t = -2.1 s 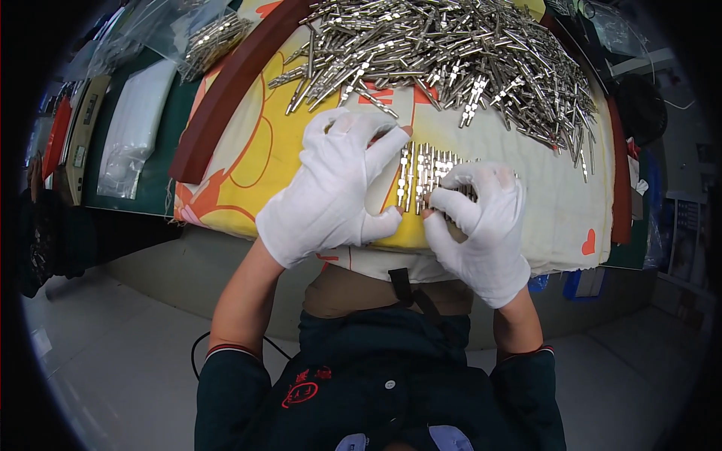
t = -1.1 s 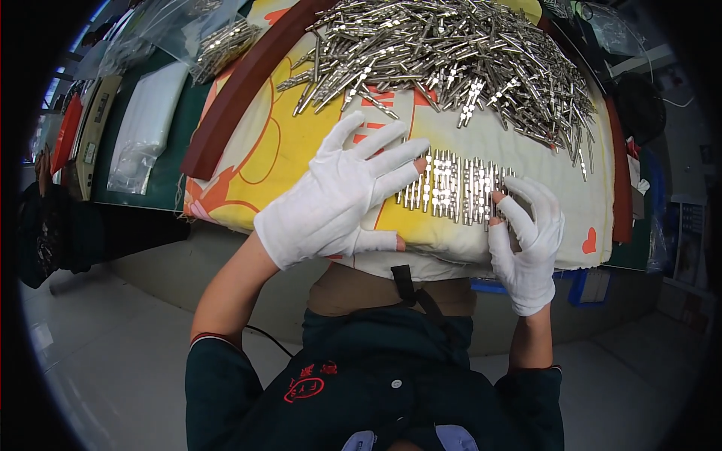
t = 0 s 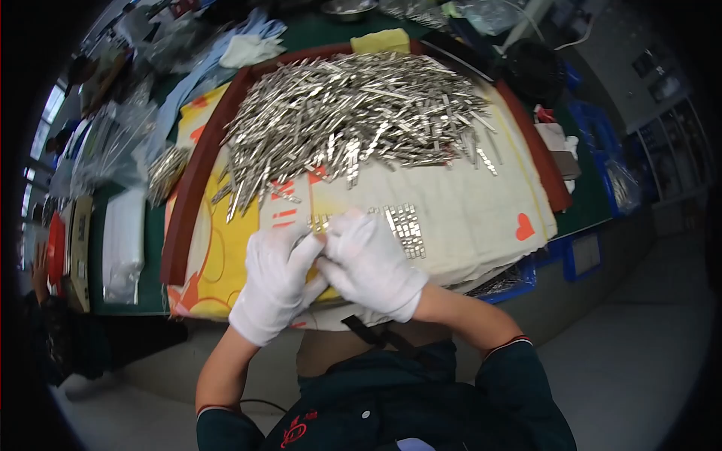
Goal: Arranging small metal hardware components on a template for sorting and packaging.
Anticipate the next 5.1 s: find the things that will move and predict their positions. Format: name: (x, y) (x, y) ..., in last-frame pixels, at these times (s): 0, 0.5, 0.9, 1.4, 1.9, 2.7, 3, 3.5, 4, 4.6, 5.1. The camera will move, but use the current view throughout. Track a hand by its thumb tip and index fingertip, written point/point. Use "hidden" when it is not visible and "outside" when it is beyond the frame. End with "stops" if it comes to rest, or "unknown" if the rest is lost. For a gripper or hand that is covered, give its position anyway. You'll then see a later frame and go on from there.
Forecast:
gray-brown sanding block: (565, 165) (565, 165) (565, 165) (564, 163) (578, 133) (374, 191) (381, 184) (419, 141) (381, 217) (527, 117) (550, 142)
single metal pin: hidden (360, 245) (322, 172) (328, 174) (347, 174) (349, 190) (354, 201) (362, 202) (353, 209) (355, 202) (356, 193)
left hand: (312, 272)/(317, 236) (343, 246)/(344, 244) (305, 174)/(315, 175) (311, 180)/(321, 182) (331, 180)/(341, 185) (333, 199)/(341, 207) (338, 208)/(344, 216) (342, 208)/(348, 211) (343, 214)/(347, 224) (335, 208)/(343, 209) (333, 202)/(342, 192)
right hand: (321, 262)/(325, 248) (381, 253)/(387, 231) (562, 161)/(574, 158) (555, 166)/(568, 150) (574, 154)/(590, 124) (399, 210)/(362, 159) (403, 198)/(378, 147) (432, 169)/(415, 115) (405, 225)/(370, 178) (525, 130)/(536, 102) (533, 145)/(557, 126)

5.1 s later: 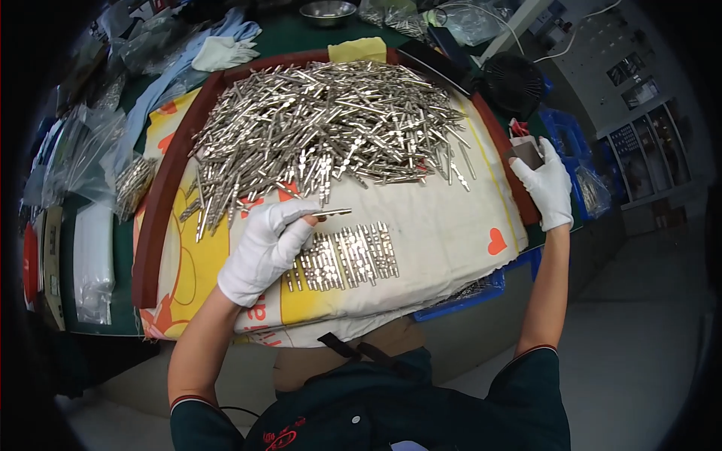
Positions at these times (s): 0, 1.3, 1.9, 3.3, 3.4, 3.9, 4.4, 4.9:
bunch of metal pins: (344, 257) (331, 261) (315, 260) (288, 227) (290, 227) (288, 242) (245, 212) (277, 232)
left hand: (307, 223)/(315, 212) (261, 275)/(260, 259) (280, 263)/(274, 255) (273, 259)/(257, 235) (271, 256)/(256, 236) (250, 237)/(242, 230) (256, 258)/(243, 247) (306, 233)/(299, 225)
right hand: (508, 160)/(532, 141) (396, 252)/(385, 246) (364, 261)/(342, 253) (318, 188)/(306, 187) (318, 183)/(306, 184) (325, 181)/(311, 184) (327, 181)/(313, 180) (334, 186)/(325, 184)

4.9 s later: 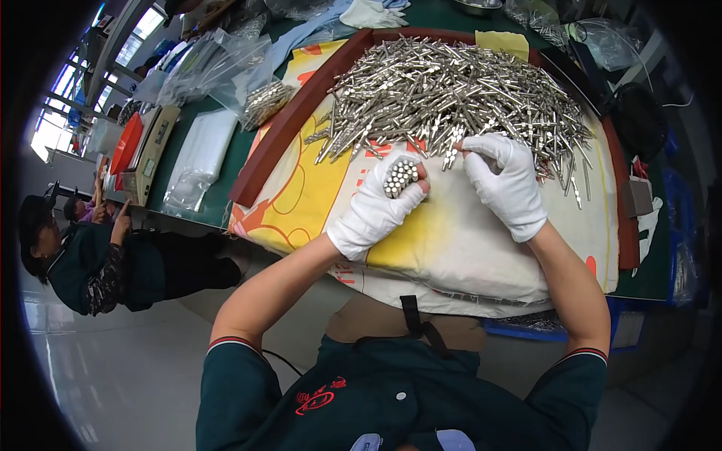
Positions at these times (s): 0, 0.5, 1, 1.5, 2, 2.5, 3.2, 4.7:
bunch of metal pins: (399, 178) (412, 185) (417, 198) (419, 197) (414, 197) (405, 203) (455, 181) (445, 177)
left hand: (426, 187)/(422, 178) (432, 198)/(436, 176) (429, 215)/(445, 185) (432, 216)/(446, 174) (430, 214)/(415, 136) (404, 220)/(382, 115) (480, 202)/(446, 120) (466, 177)/(463, 163)
right hand: (465, 156)/(457, 151) (426, 186)/(421, 172) (424, 209)/(418, 188) (424, 209)/(419, 173) (385, 204)/(411, 190) (408, 192)/(421, 195) (431, 165)/(416, 168) (433, 177)/(415, 169)

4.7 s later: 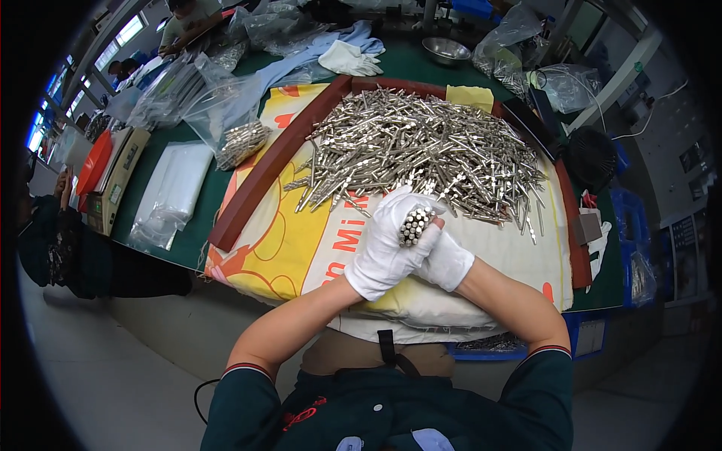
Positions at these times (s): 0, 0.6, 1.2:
bunch of metal pins: (414, 225) (384, 245) (388, 270)
left hand: (435, 227)/(433, 215) (406, 255)/(403, 251) (394, 282)/(402, 269)
right hand: (401, 225)/(383, 217) (398, 221)/(393, 208) (362, 272)/(383, 263)

